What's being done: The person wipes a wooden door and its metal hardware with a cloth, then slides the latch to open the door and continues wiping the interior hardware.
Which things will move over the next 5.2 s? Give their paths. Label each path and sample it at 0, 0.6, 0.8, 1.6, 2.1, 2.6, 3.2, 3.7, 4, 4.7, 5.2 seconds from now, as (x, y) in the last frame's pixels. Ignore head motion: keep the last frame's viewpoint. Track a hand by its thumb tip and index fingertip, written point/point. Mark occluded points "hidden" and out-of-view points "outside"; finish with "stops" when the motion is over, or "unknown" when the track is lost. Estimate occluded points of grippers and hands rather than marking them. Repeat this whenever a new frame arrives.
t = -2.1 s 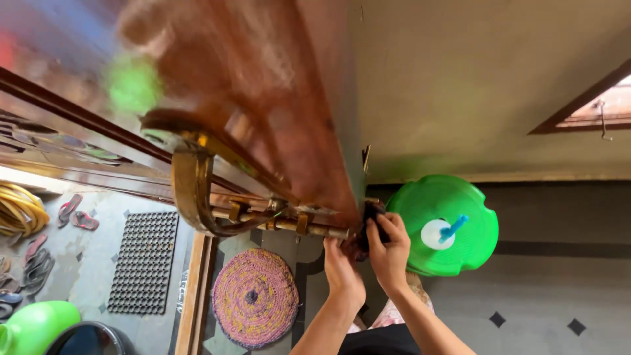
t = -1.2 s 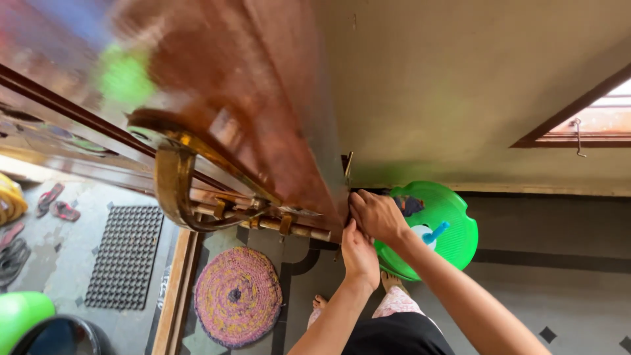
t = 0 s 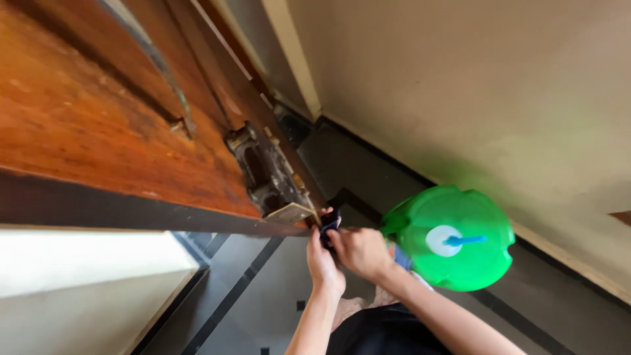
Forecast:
dark blue patterned cloth: (333, 225) (344, 226) (360, 217) (377, 228) (375, 218) (372, 235) (358, 214) (361, 213) (367, 219) (324, 210) (322, 209)
carved wooden door: (173, 133) (165, 138) (169, 146) (167, 146) (172, 150) (158, 156) (152, 154) (144, 158) (149, 157) (157, 152) (161, 148)
slim brass sliding bolt: (296, 182) (295, 188) (294, 191) (303, 193) (303, 192) (299, 190) (298, 186) (297, 186) (302, 187) (305, 184) (307, 183)
left hand: (313, 228)/(327, 213) (306, 230)/(312, 212) (305, 237)/(310, 220) (315, 242)/(323, 222) (317, 230)/(330, 210) (310, 230)/(321, 210) (307, 233)/(314, 214) (310, 233)/(318, 215) (314, 233)/(321, 217) (314, 234)/(319, 230) (313, 234)/(317, 238)
right hand: (333, 232)/(342, 241) (328, 239)/(325, 232) (317, 220)/(314, 208) (317, 228)/(310, 222) (327, 236)/(315, 228) (328, 236)/(313, 232) (304, 208)/(298, 202) (311, 212)/(304, 206) (316, 207)/(317, 200) (321, 208)/(315, 203) (321, 209)/(314, 205)

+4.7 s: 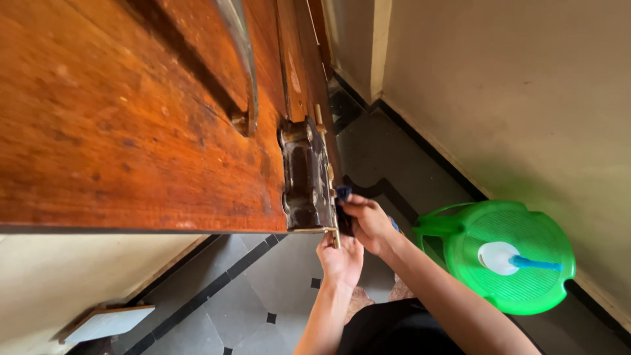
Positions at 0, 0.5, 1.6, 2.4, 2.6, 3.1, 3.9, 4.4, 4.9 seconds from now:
dark blue patterned cloth: (345, 205) (343, 204) (366, 226) (312, 179) (347, 203) (300, 169) (332, 187) (303, 180) (330, 182)
carved wooden door: (197, 123) (204, 114) (194, 123) (195, 122) (188, 126) (175, 118) (175, 125) (174, 118) (183, 113)
slim brass sliding bolt: (329, 176) (331, 174) (318, 178) (310, 172) (308, 176) (300, 176) (302, 174) (299, 171) (304, 174)
left hand: (330, 228)/(337, 225) (328, 227)/(333, 232) (336, 202)/(337, 188) (310, 196)/(313, 182) (306, 198)/(310, 185) (294, 195)/(301, 178) (295, 200)/(309, 181) (294, 198)/(309, 185) (298, 197)/(315, 180)
right hand: (342, 203)/(337, 197) (342, 204)/(335, 199) (336, 184)/(326, 172) (316, 190)/(307, 183) (329, 180)/(321, 172) (306, 169)/(295, 162) (309, 150)/(297, 144) (313, 180)/(303, 173) (325, 173)/(321, 164)

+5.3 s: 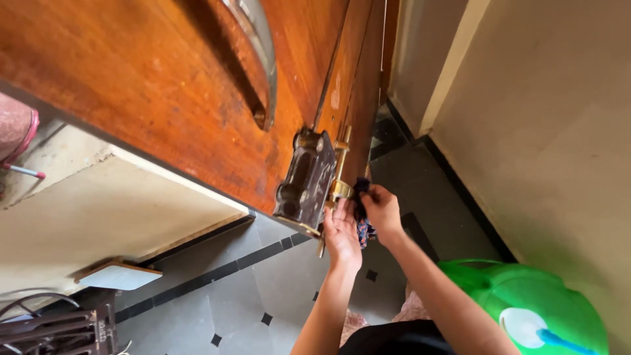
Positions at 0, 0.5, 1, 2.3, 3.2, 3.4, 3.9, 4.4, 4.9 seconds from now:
dark blue patterned cloth: (362, 209) (356, 202) (360, 204) (325, 176) (361, 194) (361, 196) (374, 190) (371, 192) (372, 210)
carved wooden door: (237, 104) (244, 99) (254, 98) (227, 81) (251, 69) (248, 69) (241, 80) (248, 82) (242, 83)
slim brass sliding bolt: (338, 188) (346, 180) (349, 185) (317, 183) (353, 142) (353, 143) (348, 152) stops
left hand: (325, 210)/(345, 197) (337, 203)/(347, 193) (334, 203)/(346, 190) (336, 203)/(336, 189) (344, 187)/(344, 162) (346, 187)/(345, 162) (348, 178)/(350, 156) (356, 193)/(356, 162) (356, 197)/(358, 162)
right hand: (364, 196)/(361, 191) (360, 189)/(350, 177) (370, 181)/(354, 175) (334, 174)/(322, 162) (355, 157)/(353, 145) (357, 159)/(358, 148) (362, 143)/(361, 132) (367, 135)/(370, 126) (372, 144)/(375, 140)

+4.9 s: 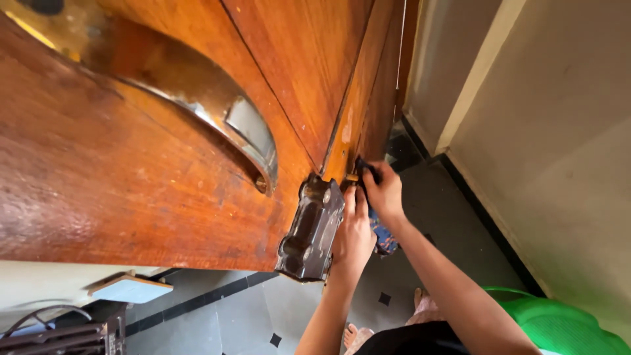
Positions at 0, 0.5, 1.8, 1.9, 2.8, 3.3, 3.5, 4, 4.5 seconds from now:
dark blue patterned cloth: (383, 233) (384, 219) (388, 231) (394, 239) (392, 273) (400, 295) (384, 294) (377, 318) (394, 314)
carved wooden door: (232, 138) (242, 140) (264, 135) (264, 140) (290, 154) (290, 156) (294, 155) (294, 166) (286, 182)
slim brass sliding bolt: (351, 180) (359, 178) (374, 180) (373, 181) (382, 255) (388, 304) (385, 320) (364, 315) (375, 326)
left hand: (364, 224)/(359, 189) (371, 220)/(366, 186) (392, 245)/(371, 214) (392, 247)/(374, 216) (387, 302)/(388, 275) (388, 319)/(389, 295) (371, 308)/(368, 293) (363, 303)/(363, 298) (366, 301)/(363, 295)
right hand: (367, 168)/(368, 164) (369, 168)/(363, 166) (363, 178)/(368, 172) (365, 183)/(367, 175) (379, 241)/(378, 232) (386, 259)/(385, 249) (383, 279)/(381, 270) (372, 290)/(368, 282) (375, 271)/(373, 264)

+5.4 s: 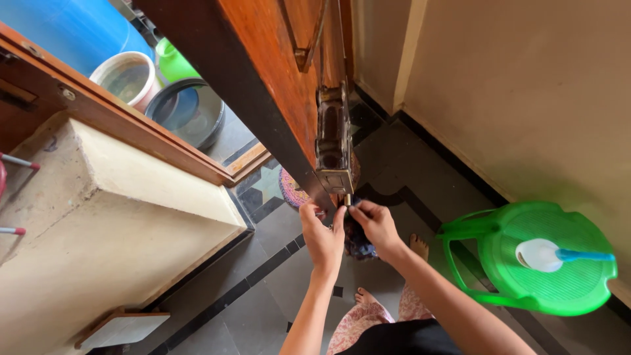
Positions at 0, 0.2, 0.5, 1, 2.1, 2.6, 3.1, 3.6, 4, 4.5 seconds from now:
dark blue patterned cloth: (358, 239) (358, 232) (365, 239) (367, 237) (372, 178) (400, 152) (420, 110) (438, 79) (468, 96) (461, 118)
carved wooden door: (276, 89) (303, 85) (338, 86) (357, 89) outside outside outside outside outside outside
slim brass sliding bolt: (347, 199) (361, 194) (361, 194) hidden hidden hidden hidden hidden hidden hidden
left hand: (344, 208)/(319, 203) (342, 211)/(328, 204) (346, 208)/(343, 202) (355, 205)/(353, 200) (356, 158)/(364, 161) (389, 124)/(391, 130) (404, 103)/(407, 107) (424, 94)/(444, 90) (447, 104)/(474, 95) (454, 110)/(465, 112)
right hand: (352, 208)/(351, 214) (356, 213)/(354, 214) (368, 210)/(367, 211) (381, 198)/(385, 196) (382, 170)/(386, 172) (419, 134)/(423, 134) (446, 96)/(455, 93) (472, 64)/(487, 57) (514, 80)/(523, 85) (461, 99)/(493, 105)

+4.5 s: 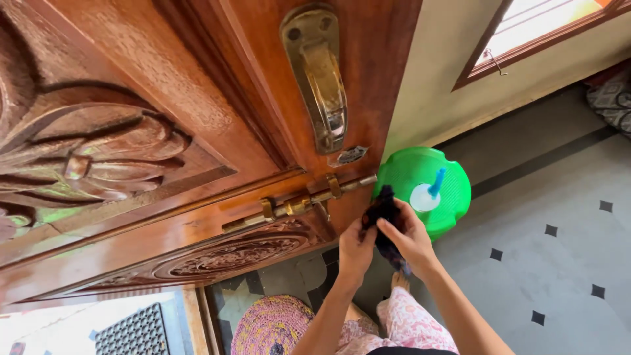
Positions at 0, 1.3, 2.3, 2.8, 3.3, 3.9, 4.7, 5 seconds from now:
dark blue patterned cloth: (386, 225) (359, 237) (367, 223) (360, 215) (354, 221) (334, 211) (326, 216) (330, 217)
left hand: (373, 228)/(374, 219) (291, 243)/(280, 251) (283, 224)/(320, 234) (316, 231)/(332, 238) (318, 230)/(333, 232) (307, 228)/(320, 222) (290, 230)/(315, 216) (290, 228)/(315, 215)
right hand: (380, 224)/(385, 202) (347, 235)/(357, 213) (358, 237)/(367, 210) (358, 232)/(362, 202) (356, 245)/(353, 211) (331, 240)/(337, 206) (327, 242)/(333, 209) (328, 245)/(336, 213)

